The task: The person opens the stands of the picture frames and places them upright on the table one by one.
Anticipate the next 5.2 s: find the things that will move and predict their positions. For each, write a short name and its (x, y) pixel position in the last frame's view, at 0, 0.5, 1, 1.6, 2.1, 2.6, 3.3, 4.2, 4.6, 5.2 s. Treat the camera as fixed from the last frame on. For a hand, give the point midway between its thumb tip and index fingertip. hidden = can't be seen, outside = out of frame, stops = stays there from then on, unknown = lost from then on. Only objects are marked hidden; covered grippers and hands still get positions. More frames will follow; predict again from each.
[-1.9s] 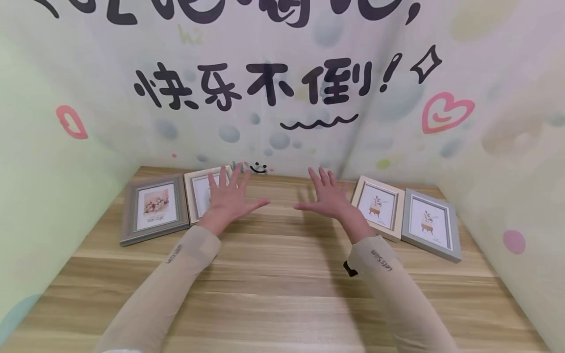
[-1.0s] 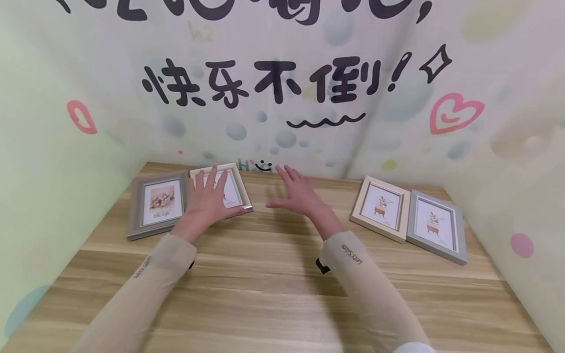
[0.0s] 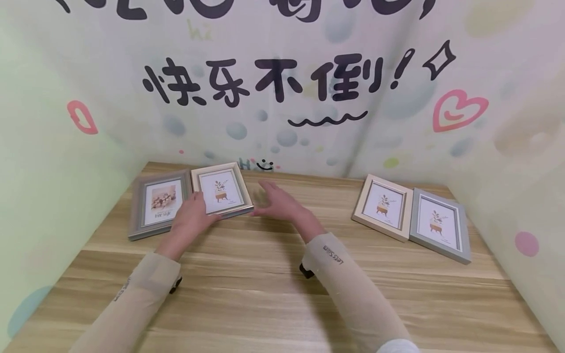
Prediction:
gold picture frame with potted plant print: (222, 190) (222, 191) (222, 191) (224, 191) (226, 190) (227, 180) (243, 155) (274, 162) (278, 168) (277, 181)
left hand: (209, 204) (210, 207) (208, 210) (203, 209) (203, 207) (205, 200) (220, 188) (246, 185) (250, 189) (251, 196)
right hand: (254, 196) (245, 204) (249, 201) (254, 197) (255, 198) (258, 194) (273, 181) (296, 187) (303, 190) (304, 198)

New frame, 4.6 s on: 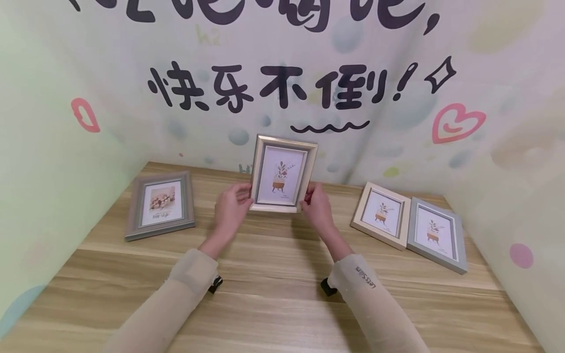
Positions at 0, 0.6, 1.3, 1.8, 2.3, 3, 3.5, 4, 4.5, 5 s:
gold picture frame with potted plant print: (282, 175) (280, 187) (281, 190) (280, 190) (281, 190) (283, 191) (288, 194) (291, 201) (299, 207) (311, 206)
left hand: (251, 194) (252, 201) (252, 204) (252, 204) (252, 204) (255, 205) (262, 215) (254, 222) (262, 220) (289, 225)
right hand: (304, 196) (305, 204) (309, 194) (301, 167) (277, 170) (276, 172) (277, 180) (280, 187) (293, 192) (311, 199)

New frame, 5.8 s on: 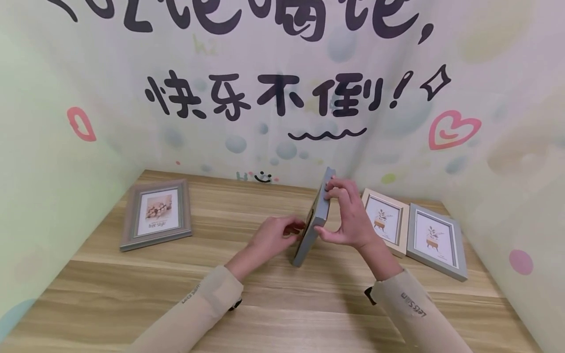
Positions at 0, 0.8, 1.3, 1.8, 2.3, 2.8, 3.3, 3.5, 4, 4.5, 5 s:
left hand: (303, 231) (303, 229) (302, 229) (301, 228) (302, 226) (300, 224) (298, 222) (297, 221) (298, 221) (294, 232) (295, 251)

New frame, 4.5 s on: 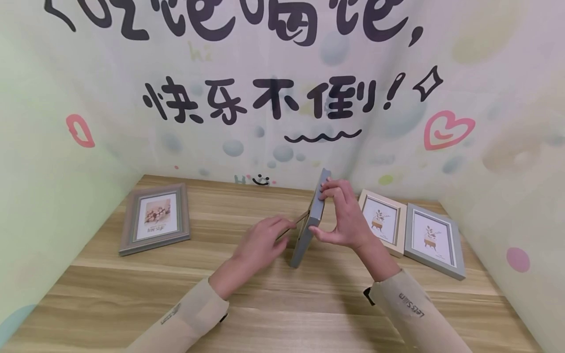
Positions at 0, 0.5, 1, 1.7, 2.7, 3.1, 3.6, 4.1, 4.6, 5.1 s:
gold picture frame with potted plant print: (312, 217) (310, 216) (309, 216) (301, 208) (296, 204) (294, 203) (294, 203) (292, 199) (291, 182) (289, 179)
left hand: (291, 233) (292, 252) (291, 254) (280, 240) (271, 229) (269, 227) (271, 233) (272, 220) (265, 188) (265, 183)
right hand: (316, 210) (315, 210) (312, 210) (298, 197) (315, 179) (310, 197) (312, 195) (312, 194) (315, 184) (314, 182)

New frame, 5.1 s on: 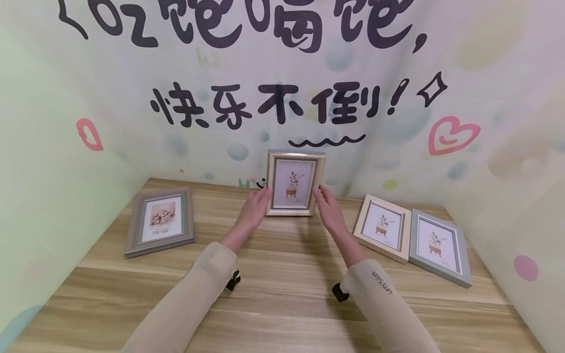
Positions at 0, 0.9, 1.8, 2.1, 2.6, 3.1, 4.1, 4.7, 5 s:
gray picture frame with pink bouquet print: (161, 221) (161, 221) (161, 221) (161, 221) (161, 221) (161, 221) (163, 220) (175, 201) (188, 189)
left hand: (269, 187) (267, 195) (215, 204) (189, 211) (155, 219) (132, 226) (132, 239) (148, 223) (159, 217)
right hand: (318, 186) (314, 194) (277, 207) (257, 212) (221, 216) (199, 220) (191, 226) (206, 209) (222, 201)

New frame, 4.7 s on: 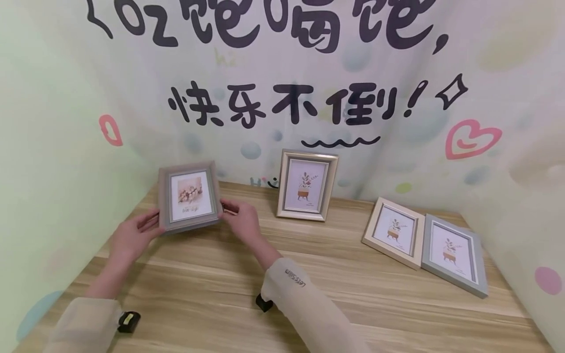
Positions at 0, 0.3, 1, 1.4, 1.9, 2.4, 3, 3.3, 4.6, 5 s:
gray picture frame with pink bouquet print: (190, 197) (202, 186) (233, 188) (260, 196) (285, 209) (294, 214) (296, 215) (296, 215) (299, 218) (301, 223)
left hand: (163, 218) (174, 212) (200, 211) (229, 214) (255, 225) (262, 225) (264, 226) (265, 226) (268, 233) (274, 245)
right hand: (219, 207) (234, 199) (262, 205) (289, 211) (313, 219) (319, 225) (321, 226) (328, 208) (289, 206) (291, 214)

